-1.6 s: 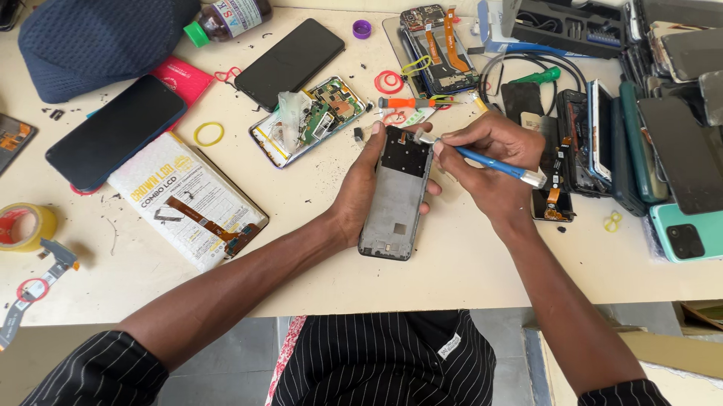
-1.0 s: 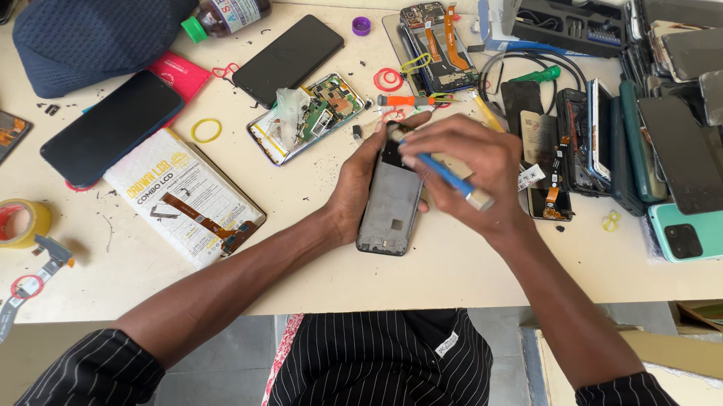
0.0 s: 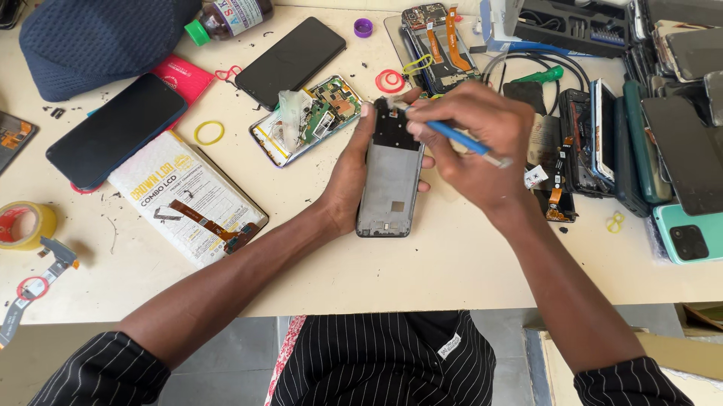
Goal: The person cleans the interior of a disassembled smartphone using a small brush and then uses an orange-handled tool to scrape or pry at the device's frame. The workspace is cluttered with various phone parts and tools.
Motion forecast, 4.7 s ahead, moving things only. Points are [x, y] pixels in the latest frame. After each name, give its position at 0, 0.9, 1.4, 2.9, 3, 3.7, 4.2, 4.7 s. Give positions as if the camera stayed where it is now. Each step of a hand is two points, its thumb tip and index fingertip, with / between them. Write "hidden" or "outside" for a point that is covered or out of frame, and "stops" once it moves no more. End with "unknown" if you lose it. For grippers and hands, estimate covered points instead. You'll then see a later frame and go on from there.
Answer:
gray and black phone frame: [391, 169] [389, 167] [390, 172] [360, 144] [367, 145] [371, 146] stops
blue double-ended pry tool: [450, 133] [468, 159] [482, 152] [432, 216] [432, 205] [465, 163] [455, 176] [419, 177]
left hand: [361, 108]/[413, 105] [361, 102]/[421, 112] [364, 111]/[413, 103] [315, 90]/[360, 64] [319, 92]/[366, 65] [315, 96]/[365, 65] [322, 96]/[372, 70] [326, 99]/[372, 72]
right hand: [416, 128]/[419, 122] [418, 158]/[421, 152] [432, 157]/[435, 151] [404, 214]/[405, 211] [391, 214]/[391, 212] [420, 182]/[424, 175] [427, 197]/[433, 187] [400, 201]/[403, 193]

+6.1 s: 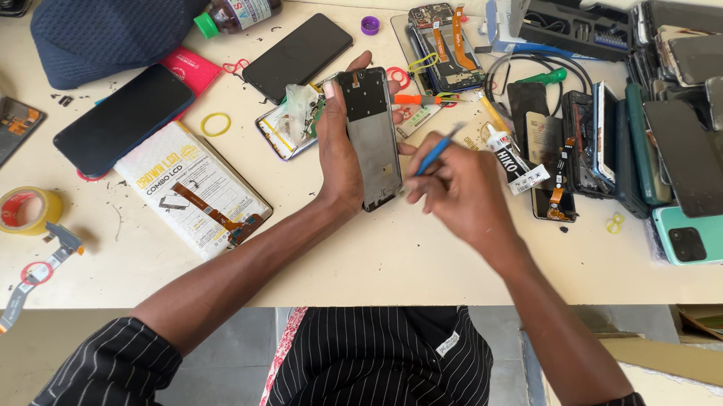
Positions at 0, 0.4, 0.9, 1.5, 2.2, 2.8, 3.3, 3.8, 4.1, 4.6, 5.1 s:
gray and black phone frame: [371, 139] [374, 134] [391, 164] [402, 186] [401, 188] [396, 183] [396, 188] [385, 168] [389, 173] [389, 174] [372, 151]
blue double-ended pry tool: [430, 158] [429, 150] [497, 109] [533, 102] [484, 120] [484, 137] [446, 142] [414, 224] [479, 140] [481, 127] [439, 168]
left hand: [325, 91]/[364, 62] [328, 92]/[364, 57] [346, 96]/[411, 93] [364, 103]/[439, 113] [432, 150]/[426, 126] [368, 106]/[427, 120] [374, 111]/[422, 146] [367, 88]/[428, 97] [366, 92]/[432, 106] [358, 98]/[420, 106] [321, 80]/[382, 79]
right hand: [408, 181]/[409, 176] [403, 188]/[411, 176] [471, 119]/[484, 111] [500, 105]/[513, 99] [471, 125]/[472, 126] [437, 139]/[449, 126] [411, 137]/[417, 133] [387, 223]/[393, 224] [433, 141]/[440, 135] [436, 120]/[445, 118] [408, 160]/[416, 161]

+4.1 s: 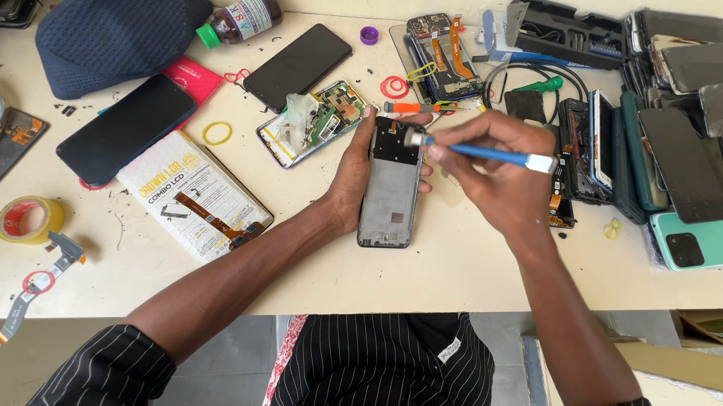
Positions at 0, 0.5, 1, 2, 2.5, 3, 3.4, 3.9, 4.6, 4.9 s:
gray and black phone frame: [390, 183] [390, 184] [373, 162] [362, 155] [371, 170] [380, 185] [386, 189] [388, 189] [385, 193] [390, 195]
blue double-ended pry tool: [479, 151] [481, 138] [440, 178] [439, 198] [422, 191] [428, 166] [434, 115] [429, 111] [411, 144] [413, 147]
left hand: [367, 104]/[432, 117] [359, 110]/[420, 117] [323, 93]/[383, 91] [302, 90]/[366, 78] [317, 108]/[370, 104] [327, 121]/[382, 109] [334, 126]/[392, 117] [326, 125]/[394, 124] [323, 127]/[390, 119] [327, 122]/[392, 117]
right hand: [433, 152]/[440, 147] [436, 131]/[445, 129] [408, 170]/[416, 172] [396, 210]/[403, 205] [397, 186]/[407, 172] [395, 165]/[404, 159] [386, 141]/[398, 130] [378, 126]/[395, 116] [378, 143]/[390, 138] [375, 138]/[391, 128]

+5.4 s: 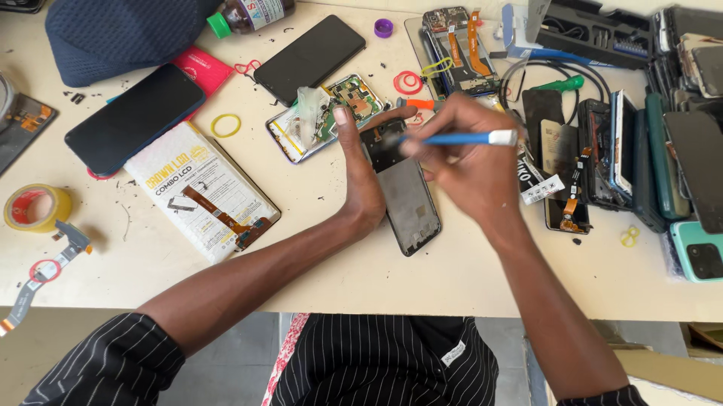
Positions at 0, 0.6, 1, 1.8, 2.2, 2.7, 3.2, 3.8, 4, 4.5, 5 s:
gray and black phone frame: [400, 187] [398, 183] [400, 182] [395, 178] [396, 176] [397, 179] [396, 177] [393, 174] [389, 177] [403, 187] [409, 206]
blue double-ended pry tool: [452, 139] [477, 157] [491, 162] [492, 195] [488, 202] [516, 189] [501, 203] [501, 221] [481, 250] [538, 225] [500, 198]
left hand: [333, 115]/[411, 116] [331, 113]/[407, 112] [333, 113]/[407, 110] [332, 107]/[407, 108] [337, 108]/[407, 108] [333, 108]/[405, 107] [331, 107]/[403, 105] [330, 106]/[398, 100] [329, 108]/[396, 102] [348, 99]/[427, 109] [392, 115]/[439, 152]
right hand: [410, 138]/[424, 133] [412, 158]/[426, 154] [407, 165]/[423, 160] [414, 182]/[429, 179] [416, 189]/[431, 187] [423, 179]/[439, 178] [425, 208]/[440, 201] [436, 236]/[449, 229] [430, 242]/[441, 234] [443, 212]/[455, 198] [422, 160]/[421, 150]

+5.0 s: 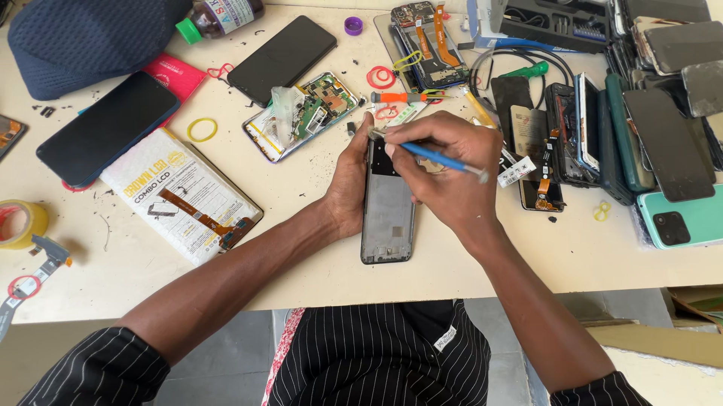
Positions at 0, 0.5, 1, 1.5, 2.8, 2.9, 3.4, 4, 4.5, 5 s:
gray and black phone frame: [389, 196] [375, 168] [378, 181] [367, 162] [374, 188] [374, 186] [412, 163] [418, 174] stops
blue double-ended pry tool: [429, 155] [448, 196] [413, 175] [441, 203] [437, 158] [430, 141] stops
orange-handled screwdriver: [400, 97] [400, 97] [400, 97] [400, 97] [400, 97] [400, 97] [465, 39] [453, 92] [444, 125] [438, 134]
left hand: [366, 107]/[414, 141] [328, 87]/[400, 98] [334, 95]/[395, 119] [314, 87]/[372, 95] [337, 113]/[387, 118] [334, 102]/[384, 122] [375, 117]/[383, 105] [397, 153]/[394, 120] [396, 150]/[400, 128] [395, 149]/[394, 128]
right hand: [396, 149]/[395, 139] [411, 217]/[409, 208] [417, 168]/[408, 158] [412, 235]/[406, 221] [426, 159]/[430, 135] [431, 124]/[435, 104] [454, 57]/[457, 49] [423, 106]/[410, 111] [402, 136]/[402, 129] [399, 141]/[401, 134]

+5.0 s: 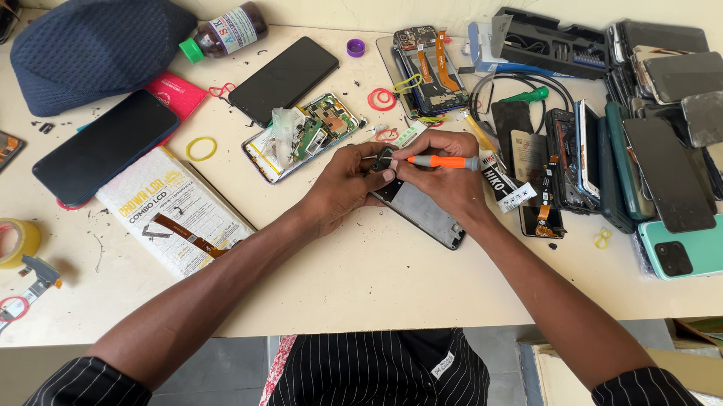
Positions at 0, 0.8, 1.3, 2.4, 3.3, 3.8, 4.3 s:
left hand: [392, 172]/[392, 150] [395, 176]/[392, 150] [398, 175]/[397, 149] [394, 170]/[394, 143] [393, 172]/[385, 144] [401, 180]/[389, 154] [403, 189]/[416, 161]
right hand: [397, 165]/[398, 158] [398, 164]/[398, 157] [400, 163]/[400, 156] [398, 157]/[400, 152] [403, 150]/[406, 143] [397, 164]/[398, 157] [394, 173]/[395, 165]

